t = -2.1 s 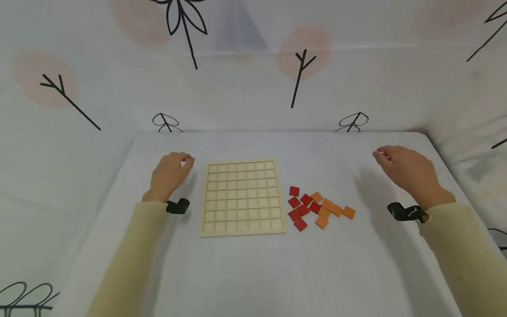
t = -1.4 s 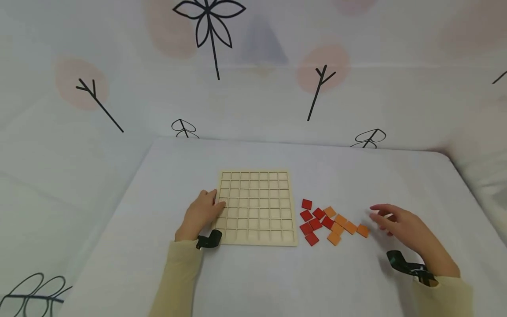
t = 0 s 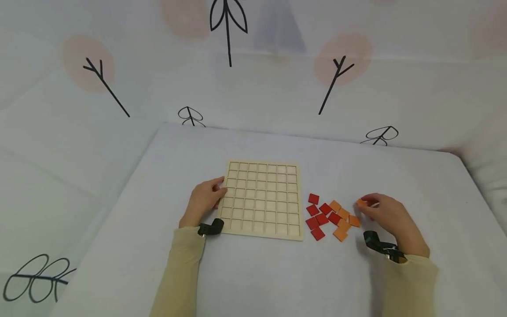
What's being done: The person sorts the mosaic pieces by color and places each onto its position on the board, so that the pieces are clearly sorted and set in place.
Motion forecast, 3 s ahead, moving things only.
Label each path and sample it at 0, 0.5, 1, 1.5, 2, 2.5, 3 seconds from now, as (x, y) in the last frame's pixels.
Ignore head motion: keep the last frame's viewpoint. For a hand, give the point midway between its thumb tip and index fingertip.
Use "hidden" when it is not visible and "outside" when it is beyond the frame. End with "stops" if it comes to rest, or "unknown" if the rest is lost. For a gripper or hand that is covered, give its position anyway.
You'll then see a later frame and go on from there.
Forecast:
orange square tile: (362, 203) (333, 187) (305, 175) (277, 173) (258, 181) (240, 191) (235, 192)
right hand: (367, 206) (341, 190) (311, 178) (282, 175) (264, 184) (246, 193) (242, 196)

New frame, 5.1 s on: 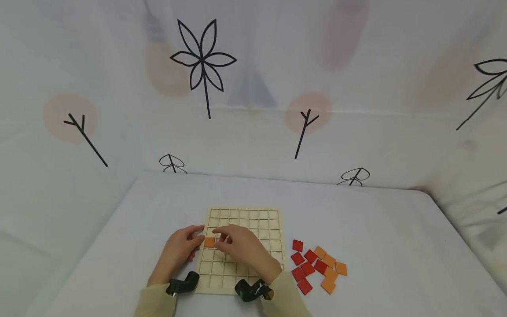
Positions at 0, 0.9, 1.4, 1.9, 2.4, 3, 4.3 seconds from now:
orange square tile: (341, 269) (341, 269) (341, 269) (341, 269) (341, 269) (341, 269) (341, 256)
right hand: (221, 241) (286, 239) (320, 236) (337, 245) (352, 250) (357, 264) (349, 259)

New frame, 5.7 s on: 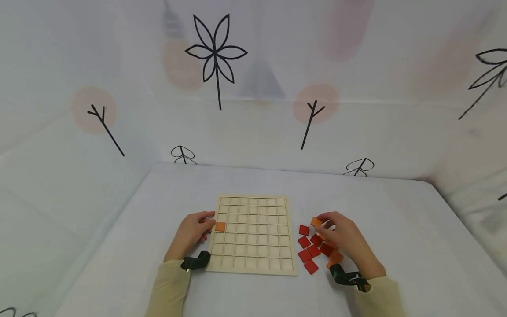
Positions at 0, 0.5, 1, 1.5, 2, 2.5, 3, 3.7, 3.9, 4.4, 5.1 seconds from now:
orange square tile: (316, 223) (299, 228) (280, 226) (257, 225) (241, 225) (237, 227) (235, 226) stops
right hand: (324, 225) (305, 231) (287, 229) (263, 229) (247, 227) (243, 228) (241, 227) stops

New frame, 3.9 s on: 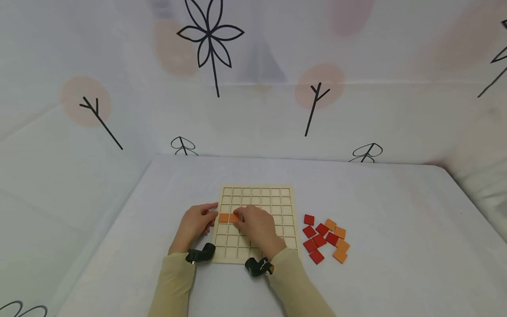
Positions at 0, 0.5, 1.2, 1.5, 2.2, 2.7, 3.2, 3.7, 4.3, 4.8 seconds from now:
right hand: (241, 220) (241, 220) (242, 218) (243, 219) (245, 216) (248, 215) (261, 214) (306, 211) (333, 210) (343, 223)

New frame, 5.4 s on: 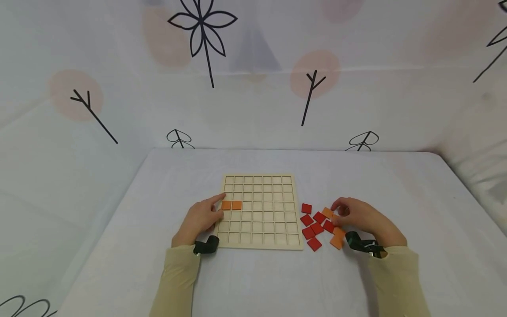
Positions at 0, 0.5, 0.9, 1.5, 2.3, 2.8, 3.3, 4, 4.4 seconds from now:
orange square tile: (337, 218) (340, 211) (339, 208) (335, 202) (320, 197) (303, 202) (289, 203) (261, 203) (256, 201)
right hand: (341, 220) (345, 214) (345, 212) (341, 206) (326, 199) (309, 204) (296, 206) (269, 206) (263, 202)

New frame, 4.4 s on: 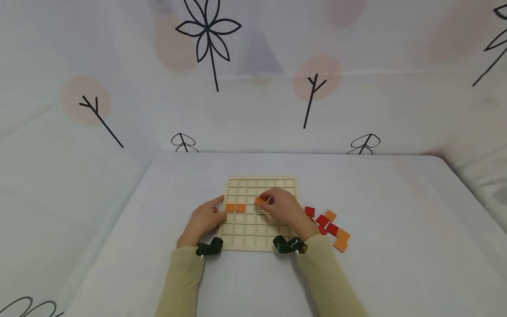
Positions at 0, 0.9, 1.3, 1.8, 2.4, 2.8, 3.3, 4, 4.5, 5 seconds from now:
orange square tile: (260, 202) (253, 209) stops
right hand: (267, 203) (258, 212) (258, 212) (256, 212) (259, 209) (264, 205) (268, 207) (322, 208) (340, 209) (337, 216)

